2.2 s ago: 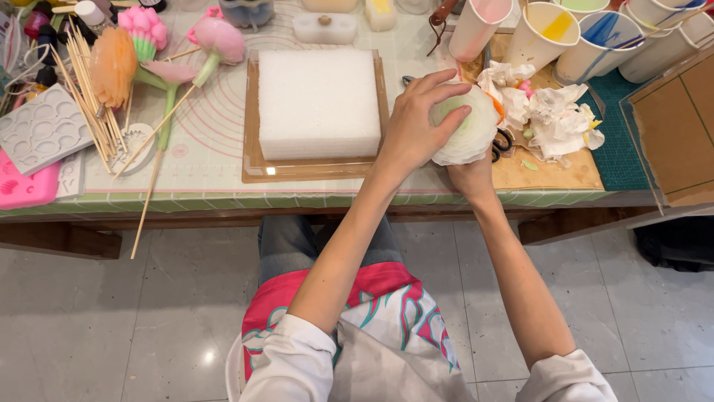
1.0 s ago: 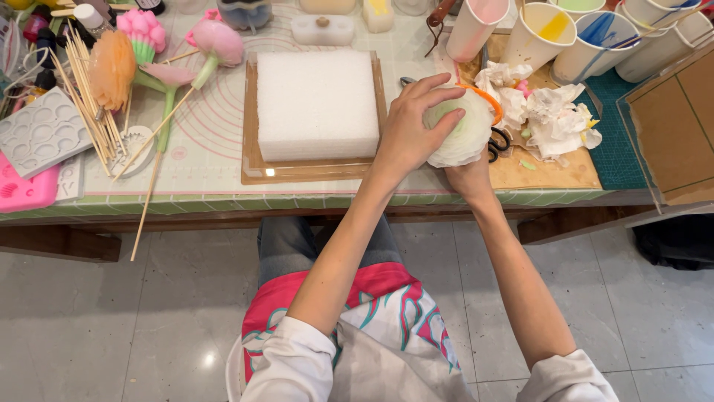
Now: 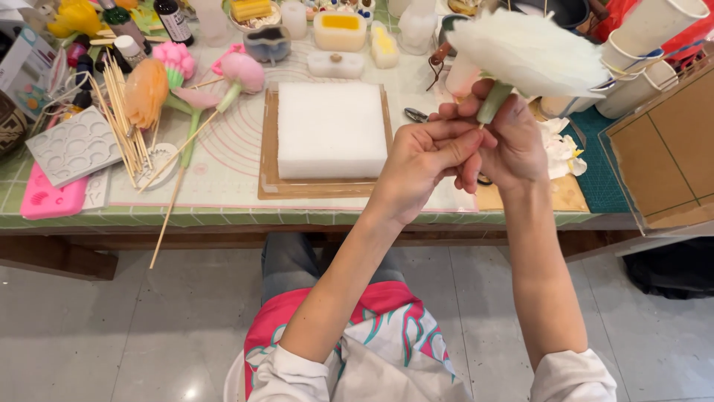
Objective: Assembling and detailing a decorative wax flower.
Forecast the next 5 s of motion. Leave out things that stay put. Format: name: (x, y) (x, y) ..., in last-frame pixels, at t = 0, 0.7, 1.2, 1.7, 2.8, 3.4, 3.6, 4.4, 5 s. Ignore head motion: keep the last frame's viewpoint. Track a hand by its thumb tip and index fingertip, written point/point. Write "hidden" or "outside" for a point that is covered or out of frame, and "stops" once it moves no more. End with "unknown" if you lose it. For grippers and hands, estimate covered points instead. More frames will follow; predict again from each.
white-green wax flower: (527, 56) (454, 50) (387, 48) (351, 83) (344, 100) stops
left hand: (472, 133)/(490, 143) (422, 114)/(430, 123) (357, 89)/(365, 91) (290, 81)/(296, 75) (296, 90)/(301, 81) (269, 75)/(277, 59) (327, 96)/(310, 51) (335, 106)/(327, 67) (312, 80)/(310, 55)
right hand: (508, 106)/(477, 89) (448, 78)/(423, 78) (367, 76)/(368, 57) (353, 97)/(348, 85) (343, 109)/(341, 97) (340, 109)/(340, 86) (347, 113)/(353, 85) (354, 124)/(362, 96) (382, 71)/(358, 72)

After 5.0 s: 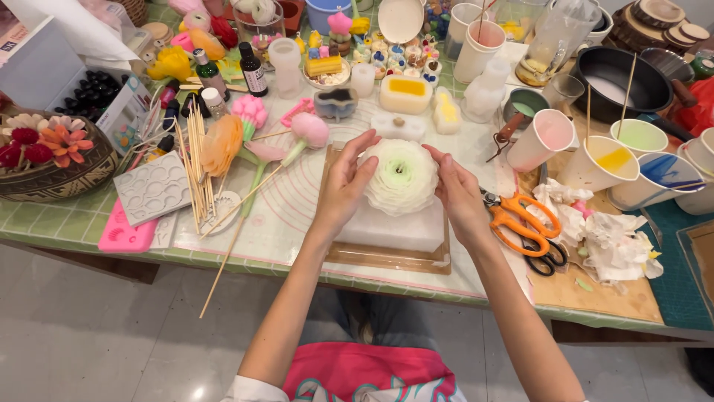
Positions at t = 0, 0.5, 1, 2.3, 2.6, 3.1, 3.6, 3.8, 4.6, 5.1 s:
white-green wax flower: (399, 175) (403, 177) (392, 187) stops
open pink wax flower with green stem: (267, 153) (267, 153) (267, 153) (267, 153) (257, 164) (270, 101) (303, 63) (326, 62) (347, 226) (404, 252)
orange-handled scissors: (518, 219) (518, 219) (518, 219) (518, 219) (518, 219) (518, 219) (518, 219) (518, 219) (545, 236) (548, 289)
left hand: (375, 159)/(375, 132) (397, 167)/(403, 157) (392, 181)/(394, 175) (256, 186)/(258, 186) (249, 203)/(240, 205) (250, 161)/(240, 158) (316, 123)/(312, 115) (327, 123)/(321, 114) (408, 211)/(409, 204) (452, 239)/(454, 234)
right hand: (448, 155)/(421, 148) (472, 159)/(444, 150) (414, 241)/(415, 235) (404, 277)/(433, 215) (402, 278)/(433, 214) (404, 277)/(435, 213) (406, 276)/(437, 214) (417, 271)/(443, 211) (529, 242)/(540, 215) (557, 273)/(500, 285)

